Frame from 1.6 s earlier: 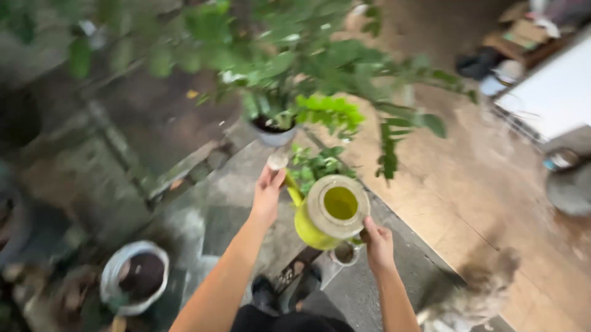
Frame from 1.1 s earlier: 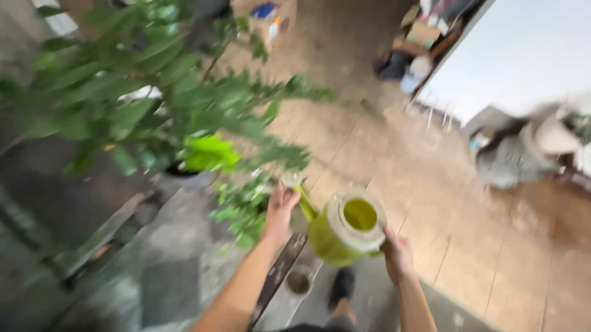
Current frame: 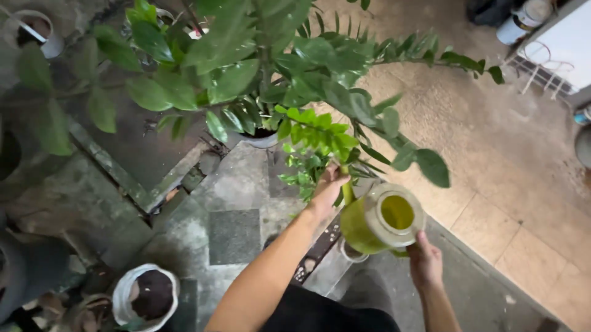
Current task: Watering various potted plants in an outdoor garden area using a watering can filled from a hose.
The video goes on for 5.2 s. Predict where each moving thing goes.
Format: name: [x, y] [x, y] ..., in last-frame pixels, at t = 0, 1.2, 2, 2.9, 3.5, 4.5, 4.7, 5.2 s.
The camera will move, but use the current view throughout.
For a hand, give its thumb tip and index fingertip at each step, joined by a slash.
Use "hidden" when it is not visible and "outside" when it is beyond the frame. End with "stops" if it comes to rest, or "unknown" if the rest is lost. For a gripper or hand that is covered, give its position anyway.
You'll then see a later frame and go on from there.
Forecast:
lime green watering can: [380, 219] [340, 266] [350, 288] [349, 288] [353, 279] [370, 290] [372, 288] [361, 279]
left hand: [348, 177]/[348, 161] [336, 226]/[335, 216] [347, 254]/[349, 240] [343, 251]/[343, 245] [345, 248]/[347, 244] [360, 258]/[357, 251] [361, 257]/[357, 249] [352, 253]/[347, 242]
right hand: [422, 234]/[409, 236] [354, 269]/[352, 288] [367, 284]/[359, 297] [365, 284]/[360, 299] [370, 279]/[362, 276] [384, 287]/[380, 296] [386, 285]/[384, 297] [379, 279]/[375, 291]

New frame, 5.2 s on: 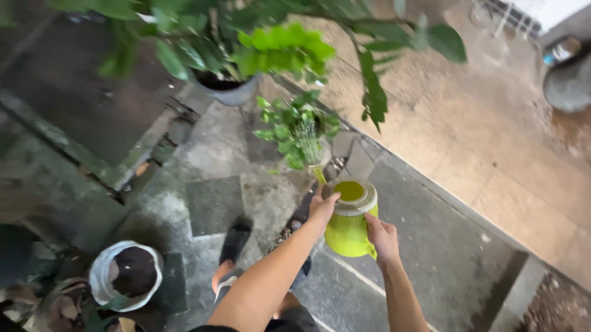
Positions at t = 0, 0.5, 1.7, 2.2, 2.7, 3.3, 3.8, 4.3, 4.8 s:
lime green watering can: [350, 218] [273, 158] [76, 94] [25, 36] [56, 16] [75, 40] [80, 76] [76, 81] [63, 82]
left hand: [339, 193]/[333, 184] [267, 138]/[248, 120] [51, 76]/[45, 58] outside outside [74, 16]/[94, 15] [109, 63]/[124, 69] [101, 62]/[121, 72] [89, 60]/[108, 68]
right hand: [368, 215]/[364, 227] [298, 172]/[299, 186] [116, 111]/[110, 119] [73, 56]/[70, 71] [87, 43]/[88, 64] [82, 63]/[64, 78] [76, 81]/[52, 89] [78, 88]/[59, 94] [61, 86]/[46, 91]

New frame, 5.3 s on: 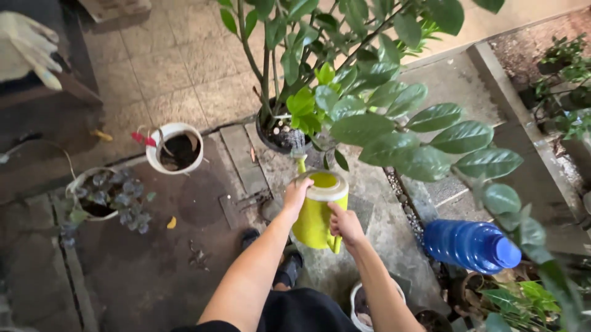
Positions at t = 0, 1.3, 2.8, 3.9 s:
lime green watering can: [320, 208] [302, 198] [306, 210] [299, 189]
left hand: [310, 180]/[311, 180] [295, 164]/[296, 171] [300, 178]/[302, 187] [290, 176]/[283, 170]
right hand: [330, 204]/[340, 219] [312, 184]/[320, 200] [317, 193]/[327, 208] [317, 199]/[320, 209]

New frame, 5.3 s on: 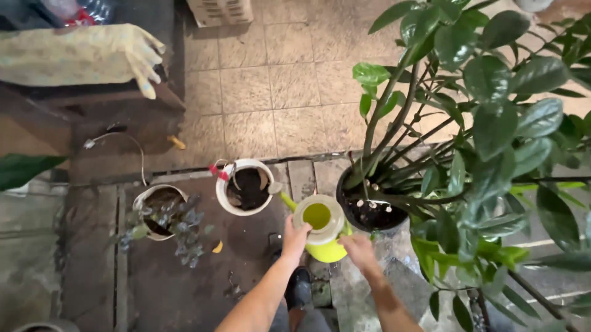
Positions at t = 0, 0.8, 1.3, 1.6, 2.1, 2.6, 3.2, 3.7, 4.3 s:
lime green watering can: [321, 228] [307, 215] [310, 215] [319, 218] [324, 220] [332, 222] [334, 221] [330, 220] [327, 219]
left hand: [309, 225]/[300, 214] [289, 212]/[289, 206] [289, 212]/[290, 207] [297, 214]/[297, 210] [303, 217]/[301, 214] [312, 218]/[307, 214] [316, 217]/[307, 214] [313, 217]/[308, 211] [311, 218]/[307, 214]
right hand: [341, 239]/[340, 244] [319, 219]/[323, 223] [318, 216]/[323, 219] [326, 218]/[333, 222] [331, 221]/[343, 222] [341, 222]/[352, 225] [346, 221]/[355, 224] [340, 220]/[350, 226] [337, 220]/[348, 225]

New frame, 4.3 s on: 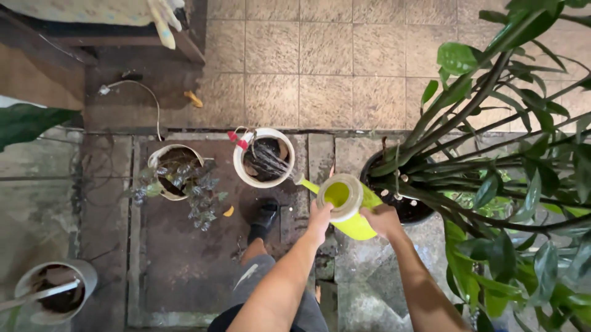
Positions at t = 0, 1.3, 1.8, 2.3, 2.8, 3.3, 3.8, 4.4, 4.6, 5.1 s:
lime green watering can: [349, 207] outside outside outside outside outside outside outside outside outside
left hand: [332, 204]/[327, 197] outside/[421, 326] outside outside outside outside outside outside outside outside
right hand: [360, 210]/[370, 216] outside outside outside outside outside outside outside outside outside

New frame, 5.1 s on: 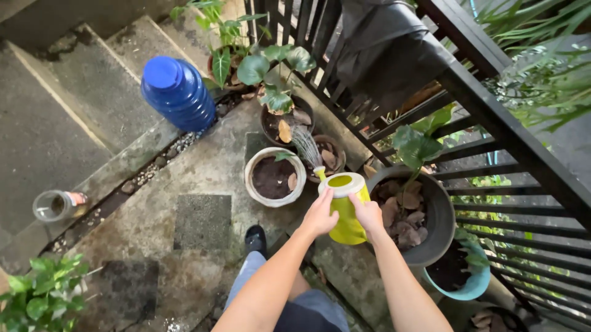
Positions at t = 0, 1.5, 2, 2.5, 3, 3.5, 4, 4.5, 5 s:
lime green watering can: [346, 207] [355, 214] [356, 215] [360, 217] [364, 230] [361, 230] [364, 234] [372, 238] [366, 242]
left hand: [337, 213]/[329, 187] [346, 221]/[338, 196] [345, 222]/[339, 197] [347, 207]/[336, 193] [347, 222]/[338, 213] [344, 225]/[337, 219] [347, 227]/[341, 221] [357, 232]/[348, 224] [359, 223]/[352, 214]
right hand: [351, 194]/[354, 207] [358, 201]/[361, 217] [359, 202]/[362, 218] [366, 209]/[370, 226] [365, 222]/[372, 234] [361, 227]/[366, 229] [363, 227]/[370, 229] [373, 234]/[378, 241] [374, 231]/[381, 247]

